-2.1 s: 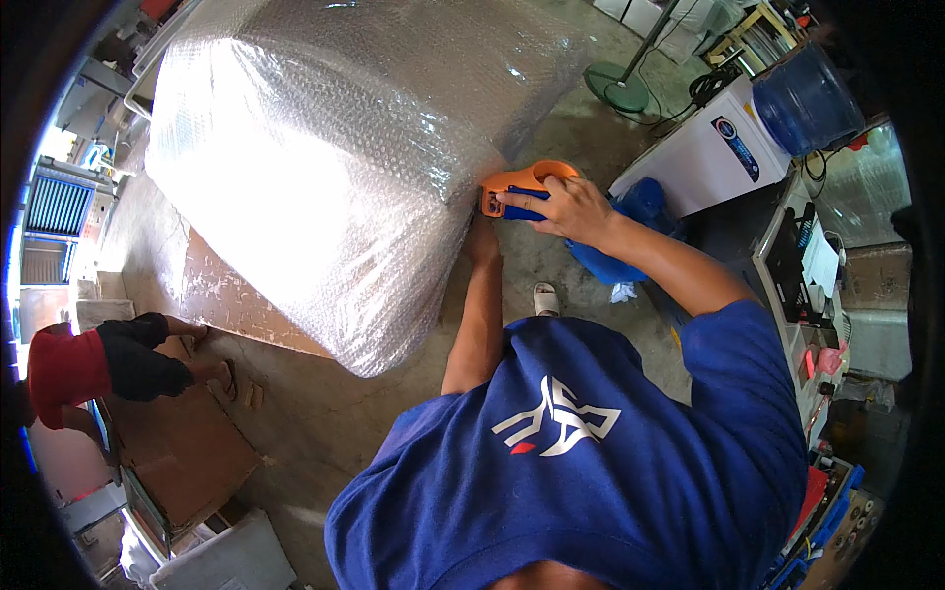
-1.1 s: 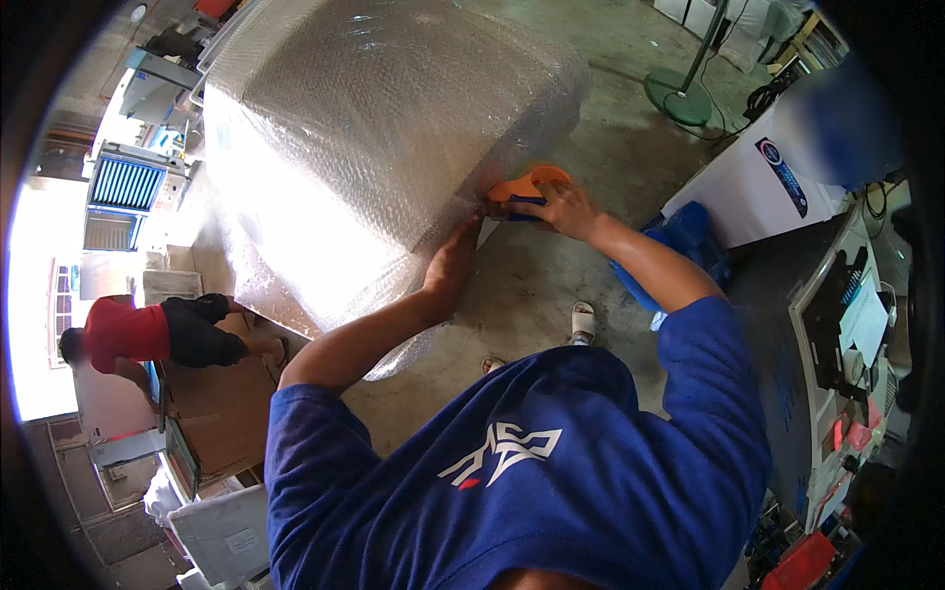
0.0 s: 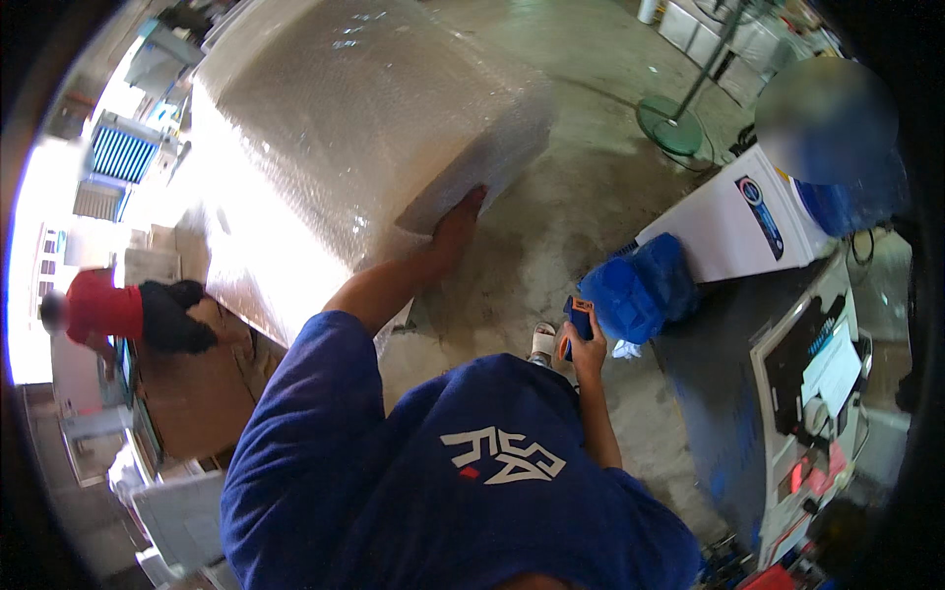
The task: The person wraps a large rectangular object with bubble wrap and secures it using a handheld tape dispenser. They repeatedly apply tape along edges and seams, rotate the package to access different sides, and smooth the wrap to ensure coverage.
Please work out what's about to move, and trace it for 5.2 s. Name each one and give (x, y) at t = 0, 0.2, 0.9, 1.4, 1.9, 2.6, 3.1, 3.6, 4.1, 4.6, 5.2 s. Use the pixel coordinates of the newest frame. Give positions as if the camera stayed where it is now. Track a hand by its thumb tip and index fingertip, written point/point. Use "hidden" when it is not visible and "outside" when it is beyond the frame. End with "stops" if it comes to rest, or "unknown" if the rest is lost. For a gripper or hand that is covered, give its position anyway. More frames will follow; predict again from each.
orange and blue tape dispenser: (577, 323) (578, 320) (496, 344) (461, 316) (462, 247) (498, 243) (483, 223) (516, 211) (553, 309) (522, 318) (443, 271)
left hand: (488, 218)/(483, 193) (496, 263)/(499, 236) (455, 335)/(462, 315) (337, 318)/(344, 317) (347, 282)/(298, 294) (425, 247)/(424, 231) (433, 273)/(446, 248) (433, 249)/(449, 218) (470, 210)/(482, 188) (499, 289)/(501, 275) (373, 274)/(371, 265)
right hand: (566, 321)/(590, 305) (568, 325)/(589, 301) (525, 375)/(493, 335) (487, 350)/(442, 315) (471, 275)/(445, 246) (500, 270)/(482, 245) (488, 251)/(470, 229) (514, 227)/(519, 200) (545, 306)/(563, 290) (528, 344)/(524, 302) (467, 298)/(432, 270)

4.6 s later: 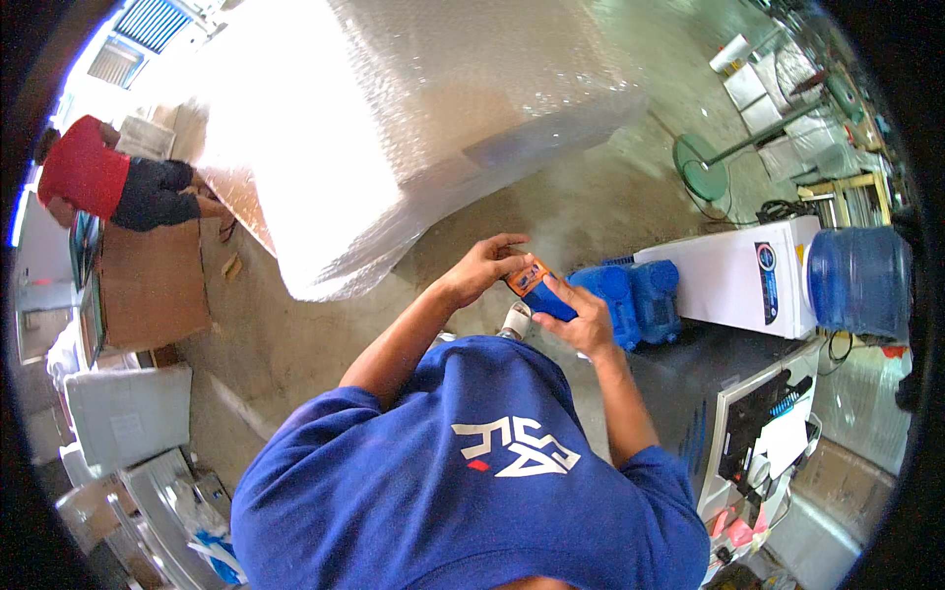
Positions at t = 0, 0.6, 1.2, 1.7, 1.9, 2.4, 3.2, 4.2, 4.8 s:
orange and blue tape dispenser: (540, 291) (492, 218) (528, 186) (570, 174) (566, 180) (583, 300) (480, 263) (519, 189) (546, 253)
left hand: (529, 255)/(527, 243) (409, 197)/(409, 188) (418, 186)/(360, 172) (487, 192)/(510, 165) (496, 191)/(514, 160) (535, 184)/(548, 158) (451, 233)/(461, 227) (459, 224)/(472, 203) (491, 186)/(506, 161)
right hand: (537, 318)/(548, 276) (503, 253)/(483, 213) (528, 213)/(516, 181) (564, 199)/(566, 166) (565, 193)/(582, 173) (575, 295)/(594, 289) (490, 296)/(481, 258) (519, 208)/(518, 178) (546, 240)/(556, 232)

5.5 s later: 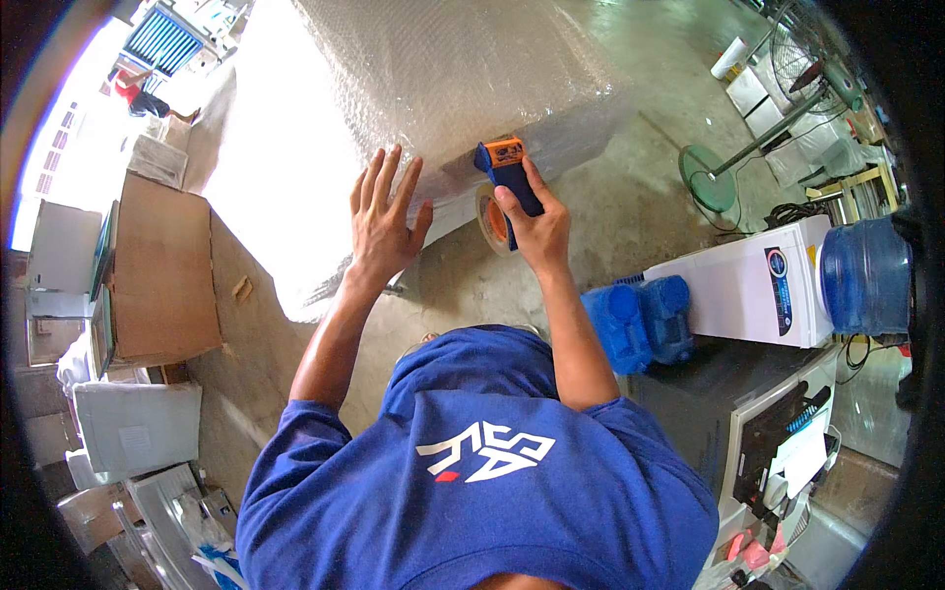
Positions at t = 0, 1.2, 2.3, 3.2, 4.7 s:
orange and blue tape dispenser: (503, 189) (473, 249) (545, 177) (422, 81) (405, 90)
left hand: (425, 203)/(419, 159) (443, 222)/(473, 204) (425, 143)/(368, 114) (375, 112)/(396, 99) (340, 171)/(286, 178)
right hand: (498, 189)/(527, 157) (463, 253)/(474, 226) (569, 217)/(542, 150) (481, 89)/(400, 61) (447, 87)/(386, 78)

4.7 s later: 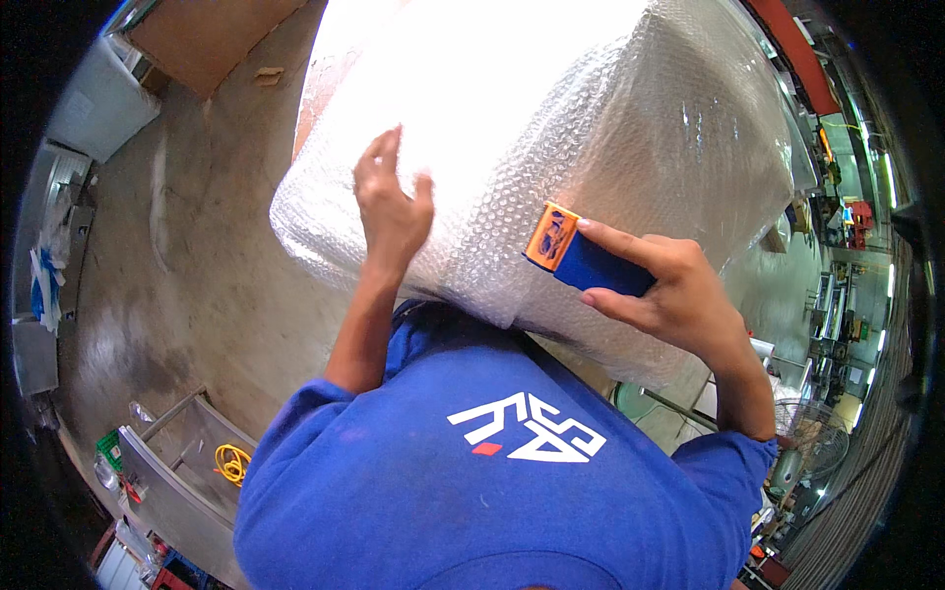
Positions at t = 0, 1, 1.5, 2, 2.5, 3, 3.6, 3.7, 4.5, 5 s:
orange and blue tape dispenser: (582, 257) (626, 278) (753, 340) (530, 457) (440, 395) (405, 301) (423, 291) (425, 287) (384, 313) (352, 277)
left hand: (450, 183)/(406, 126) (579, 301)/(582, 230) (590, 312)/(599, 241) (532, 358)/(549, 332) (352, 252)/(368, 243) (380, 248)/(388, 232) (380, 239)/(390, 228) (379, 236)/(388, 228) (331, 235)/(337, 230) (348, 240)/(350, 234)
right hand: (601, 303)/(588, 227) (633, 313)/(630, 256) (678, 361)/(689, 334) (517, 474)/(542, 434) (421, 409)/(457, 384) (386, 308)/(426, 303) (404, 296)/(441, 290) (408, 292)/(442, 285) (393, 306)/(414, 301) (336, 283)/(372, 276)

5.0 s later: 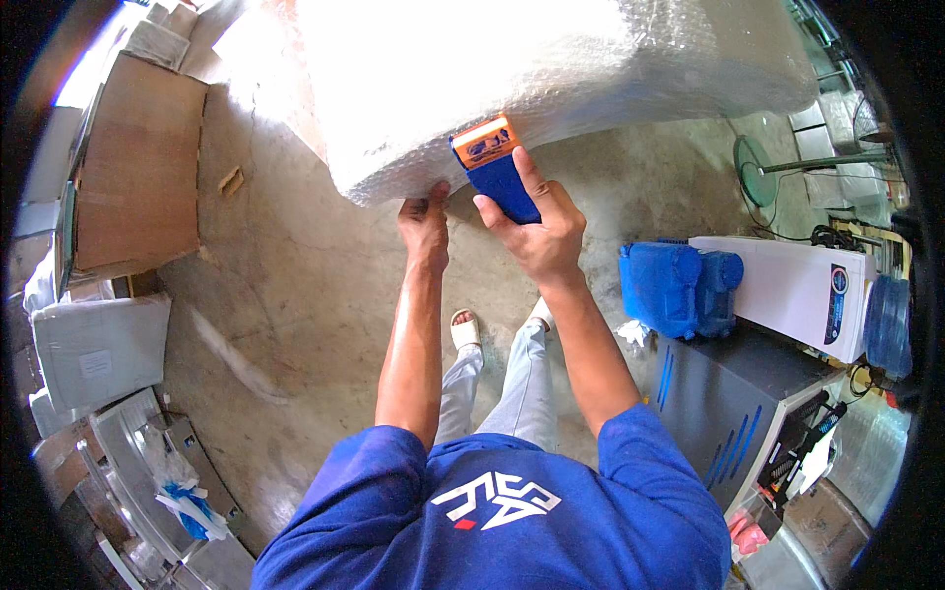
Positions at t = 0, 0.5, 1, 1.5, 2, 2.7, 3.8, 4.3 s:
orange and blue tape dispenser: (499, 173) (506, 185) (510, 186) (504, 295) (547, 322) (466, 218) (477, 232) (464, 205)
left hand: (443, 183)/(439, 183) (443, 186)/(440, 186) (443, 178)/(437, 182) (457, 208)/(455, 207) (507, 181)/(498, 155) (428, 188)/(432, 186) (397, 223)/(428, 229) (396, 170)/(331, 128)
right hand: (483, 202)/(525, 146) (494, 205)/(525, 166) (497, 199)/(524, 172) (510, 279)/(519, 268) (548, 316)/(567, 301) (456, 248)/(488, 197) (466, 267)/(515, 210) (448, 231)/(489, 185)

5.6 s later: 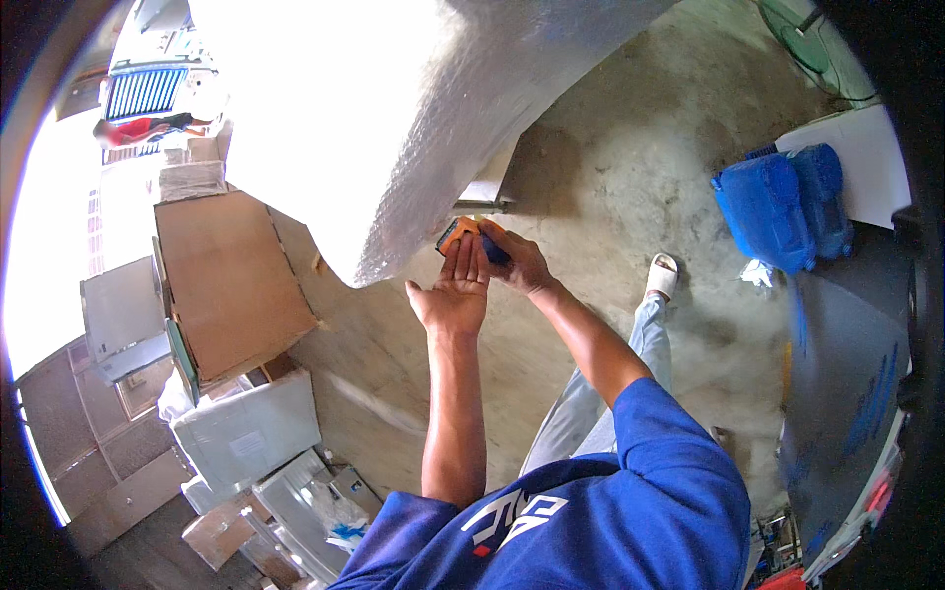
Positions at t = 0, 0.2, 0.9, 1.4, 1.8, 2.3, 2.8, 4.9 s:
orange and blue tape dispenser: (472, 240) (485, 250) (481, 232) (493, 249) (681, 271) (794, 232) (784, 37) hidden
left hand: (405, 276)/(458, 238) (401, 280)/(449, 237) (403, 233)/(415, 200) (415, 222)/(425, 192) (450, 221)/(444, 196) (234, 189)/(243, 185) outside/(223, 39) unknown
right hand: (476, 264)/(482, 223) (477, 266)/(485, 228) (465, 235)/(475, 214) (482, 215)/(490, 216) (692, 248)/(683, 251) (808, 197)/(793, 194) (787, 13)/(779, 23) unknown

